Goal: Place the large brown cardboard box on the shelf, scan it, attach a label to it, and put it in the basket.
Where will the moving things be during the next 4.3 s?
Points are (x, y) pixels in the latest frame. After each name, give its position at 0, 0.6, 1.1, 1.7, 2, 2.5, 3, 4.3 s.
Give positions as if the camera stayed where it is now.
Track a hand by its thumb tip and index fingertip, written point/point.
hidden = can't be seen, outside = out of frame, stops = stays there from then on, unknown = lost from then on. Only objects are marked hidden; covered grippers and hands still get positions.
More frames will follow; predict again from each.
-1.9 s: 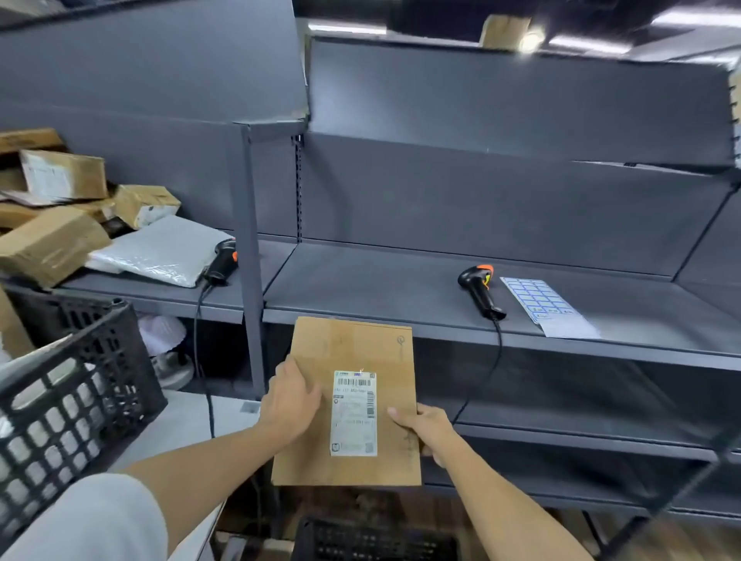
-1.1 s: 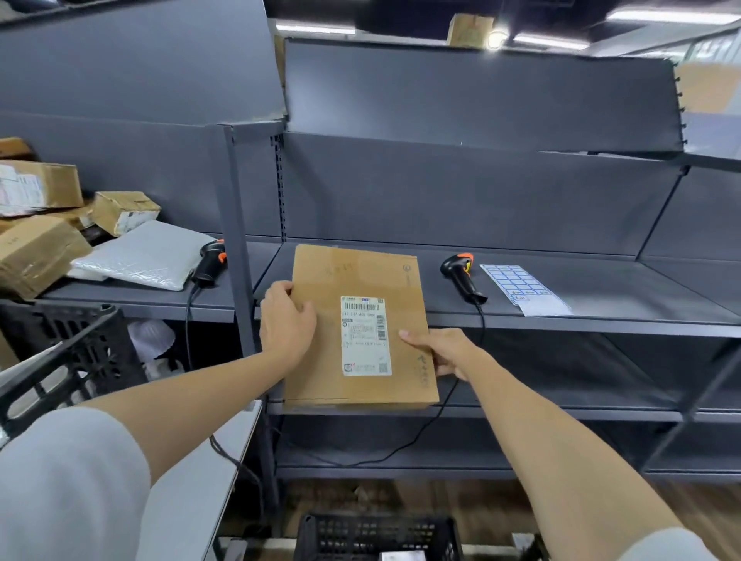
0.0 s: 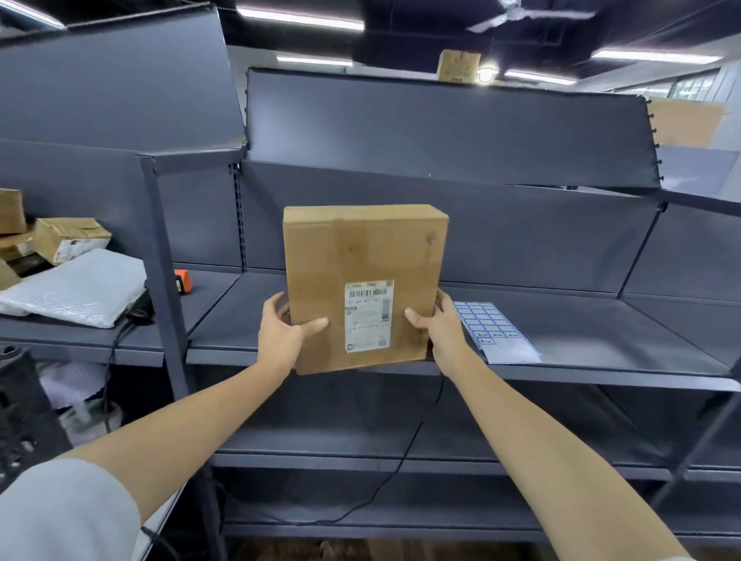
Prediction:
large brown cardboard box: (364, 289) (348, 278) (339, 299) (340, 296) (339, 295) (334, 299) (334, 301) (344, 307)
black and orange barcode scanner: (424, 313) (424, 313) (424, 313) (426, 302) (415, 276) (361, 284) (362, 283) (408, 286)
left hand: (327, 321)/(289, 293) (309, 280)/(291, 287) (305, 298)/(295, 296) (305, 300)/(291, 294) (305, 299)/(291, 292) (306, 305)/(287, 299) (306, 304)/(290, 299) (311, 298)/(289, 292)
right hand: (404, 313)/(421, 291) (391, 272)/(398, 274) (383, 294)/(384, 298) (418, 324)/(436, 314) (405, 280)/(409, 285) (351, 292)/(353, 297) (354, 294)/(355, 299) (430, 313)/(449, 311)

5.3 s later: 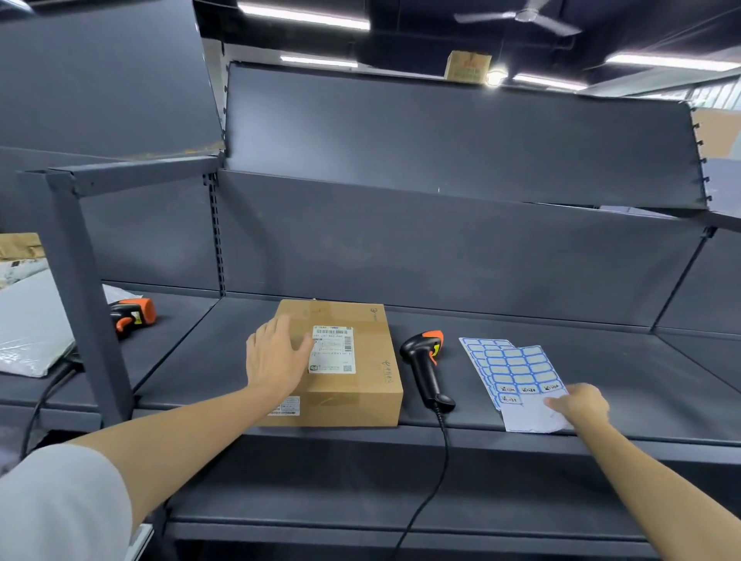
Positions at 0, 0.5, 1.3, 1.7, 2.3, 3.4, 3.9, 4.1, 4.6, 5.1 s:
partly used sheet of blue labels: (529, 389) (467, 316) (326, 339) (320, 363) (321, 360) (310, 352) (285, 333) (247, 318) (250, 316) (259, 318)
small blue-bordered label sticker: hidden hidden (316, 324) (310, 324) (312, 329) hidden (357, 310) (354, 336) (344, 351) (349, 352)
left hand: (304, 331)/(292, 321) (323, 335)/(310, 311) (303, 354)/(307, 329) (302, 343)/(303, 328) (304, 337)/(306, 327) (295, 337)/(302, 327) (258, 321)/(255, 323) (241, 306)/(231, 311) (239, 306)/(228, 312) (248, 308)/(234, 314)
right hand: (549, 402)/(556, 404) (483, 332)/(487, 319) (363, 330)/(382, 321) (316, 330)/(318, 324) (318, 327)/(316, 330) (319, 320)/(319, 327) (364, 308)/(362, 315) (364, 331)/(367, 341) (350, 347)/(351, 352) (362, 334)/(352, 329)

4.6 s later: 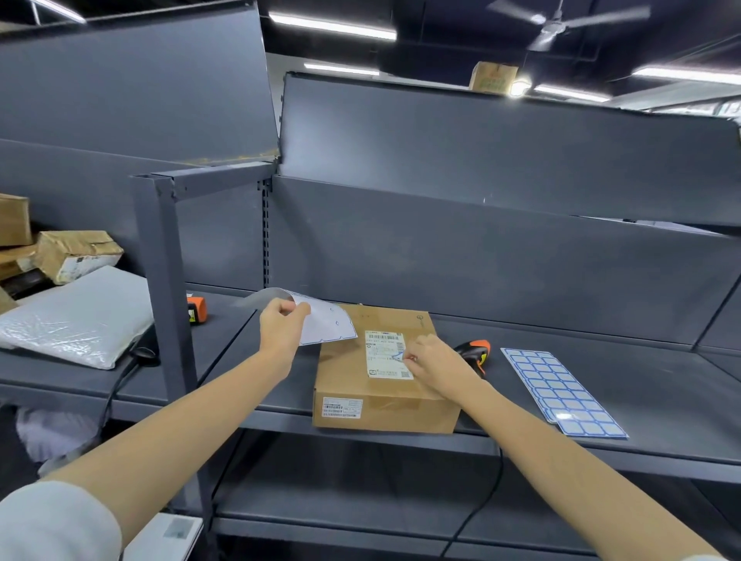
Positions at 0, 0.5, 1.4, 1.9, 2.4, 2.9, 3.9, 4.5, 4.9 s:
large brown cardboard box: (382, 369) (382, 369) (382, 369) (382, 369) (382, 369) (382, 369) (385, 367) (539, 475) outside
partly used sheet of blue labels: (317, 319) (325, 321) (424, 364) (546, 364) (571, 401) (580, 411) stops
small blue-bordered label sticker: (399, 356) (404, 358) (404, 358) (404, 358) (404, 358) (404, 358) (409, 364) (569, 475) outside
left hand: (306, 309)/(297, 315) (314, 311)/(304, 317) (402, 362)/(403, 349) (430, 358)/(432, 337) (399, 354)/(389, 334) (367, 345)/(353, 336) (305, 356)/(301, 342) (400, 462)/(396, 436) outside
right hand: (406, 353)/(405, 358) (420, 341)/(408, 336) (446, 335)/(449, 325) (570, 357)/(573, 338) (595, 397)/(595, 387) (488, 342)/(489, 337) (436, 367)/(433, 383) (622, 486)/(607, 498) outside

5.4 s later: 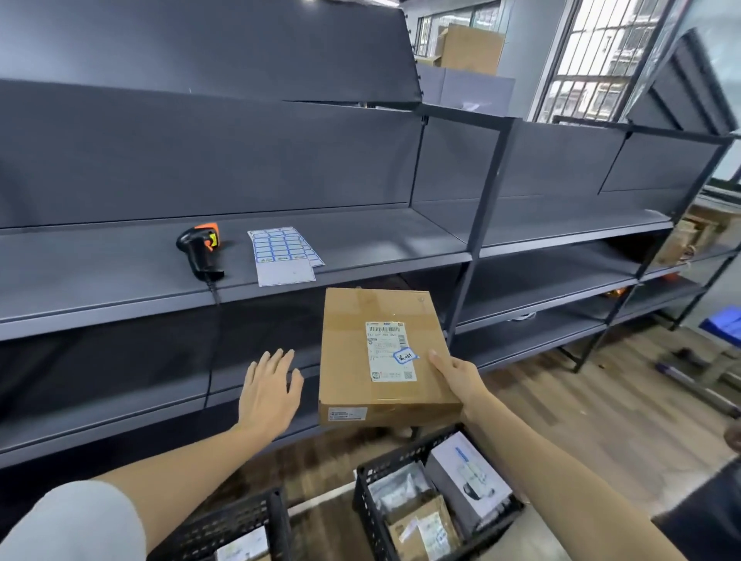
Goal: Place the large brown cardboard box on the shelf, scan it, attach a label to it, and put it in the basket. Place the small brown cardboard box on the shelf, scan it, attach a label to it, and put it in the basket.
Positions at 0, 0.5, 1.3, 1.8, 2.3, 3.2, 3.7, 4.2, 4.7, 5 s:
large brown cardboard box: (384, 356) (408, 349) (438, 411) (422, 467) (417, 499) (418, 491) stops
small blue-bordered label sticker: (404, 356) (425, 352) (456, 411) (437, 468) (432, 503) (430, 494) (429, 483) (429, 483) hidden hidden
left hand: (294, 367)/(288, 346) (335, 346)/(328, 330) (392, 398)/(377, 382) (377, 454)/(359, 445) (372, 490)/(357, 480) (398, 515)/(390, 497) (406, 480)/(394, 465) (384, 415)/(365, 405) (266, 424)/(241, 405) (149, 466)/(126, 437)
right hand: (430, 351)/(428, 366) (445, 348)/(445, 359) (472, 403)/(468, 410) (451, 461)/(451, 465) (443, 494)/(445, 496) (439, 489)/(443, 490) (441, 462)/(441, 452) (404, 406)/(395, 393) (308, 387)/(300, 366) (229, 421)/(229, 395)

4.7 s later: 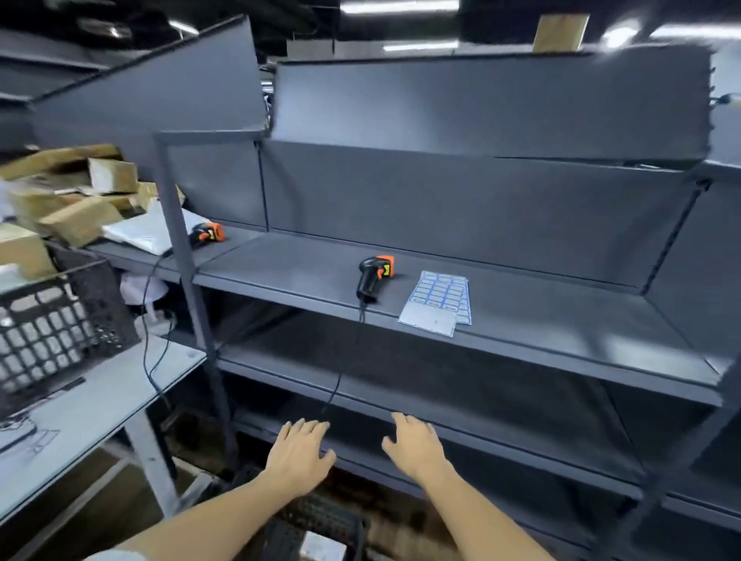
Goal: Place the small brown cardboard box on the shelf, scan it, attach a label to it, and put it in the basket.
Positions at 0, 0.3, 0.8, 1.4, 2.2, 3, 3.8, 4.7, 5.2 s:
small brown cardboard box: outside outside outside outside outside outside outside (263, 462) (234, 366)
left hand: (333, 443)/(329, 414) (248, 416)/(252, 388) (238, 403)/(246, 380) (262, 378)/(268, 364) (252, 446)/(262, 433) outside/(272, 556) outside/(272, 549) (248, 448)/(249, 442) (215, 359)/(214, 351)
right hand: (386, 435)/(394, 412) (310, 420)/(325, 400) (296, 415)/(311, 402) (300, 401)/(315, 393) (278, 485)/(294, 479) outside outside (258, 462)/(289, 458) (226, 370)/(269, 362)

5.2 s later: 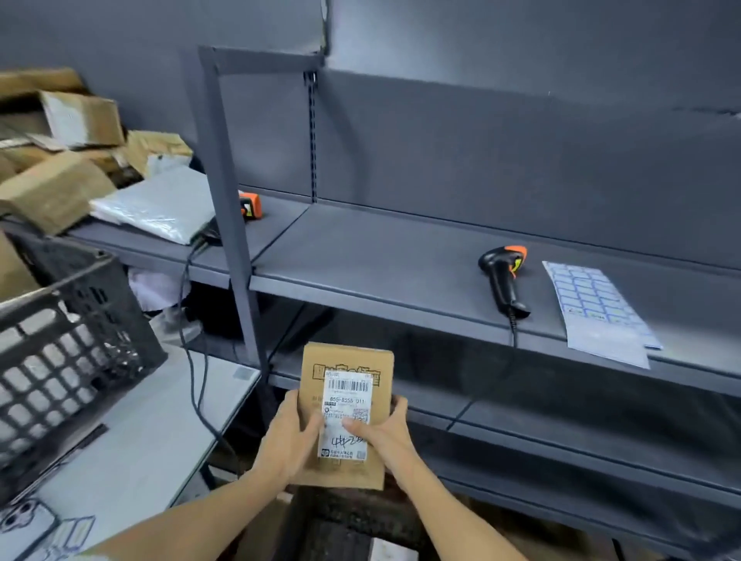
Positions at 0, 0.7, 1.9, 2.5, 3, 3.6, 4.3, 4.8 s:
small brown cardboard box: (343, 415) (385, 277) (414, 232) (406, 234) (401, 231) (404, 233) (408, 233) (423, 244)
black and orange barcode scanner: (505, 278) (505, 278) (503, 264) (494, 244) (438, 237) (453, 245) (495, 264) (500, 279)
left hand: (320, 411)/(314, 398) (347, 273)/(341, 251) (385, 235)/(374, 217) (379, 238)/(370, 223) (379, 237)/(374, 221) (379, 238)/(373, 224) (380, 236)/(375, 225) (394, 239)/(391, 235)
right hand: (341, 428)/(382, 401) (382, 284)/(425, 267) (488, 280)/(520, 277) (473, 246)/(482, 247) (420, 246)/(419, 242) (436, 255)/(435, 255) (485, 284)/(504, 263) (555, 281)/(569, 285)

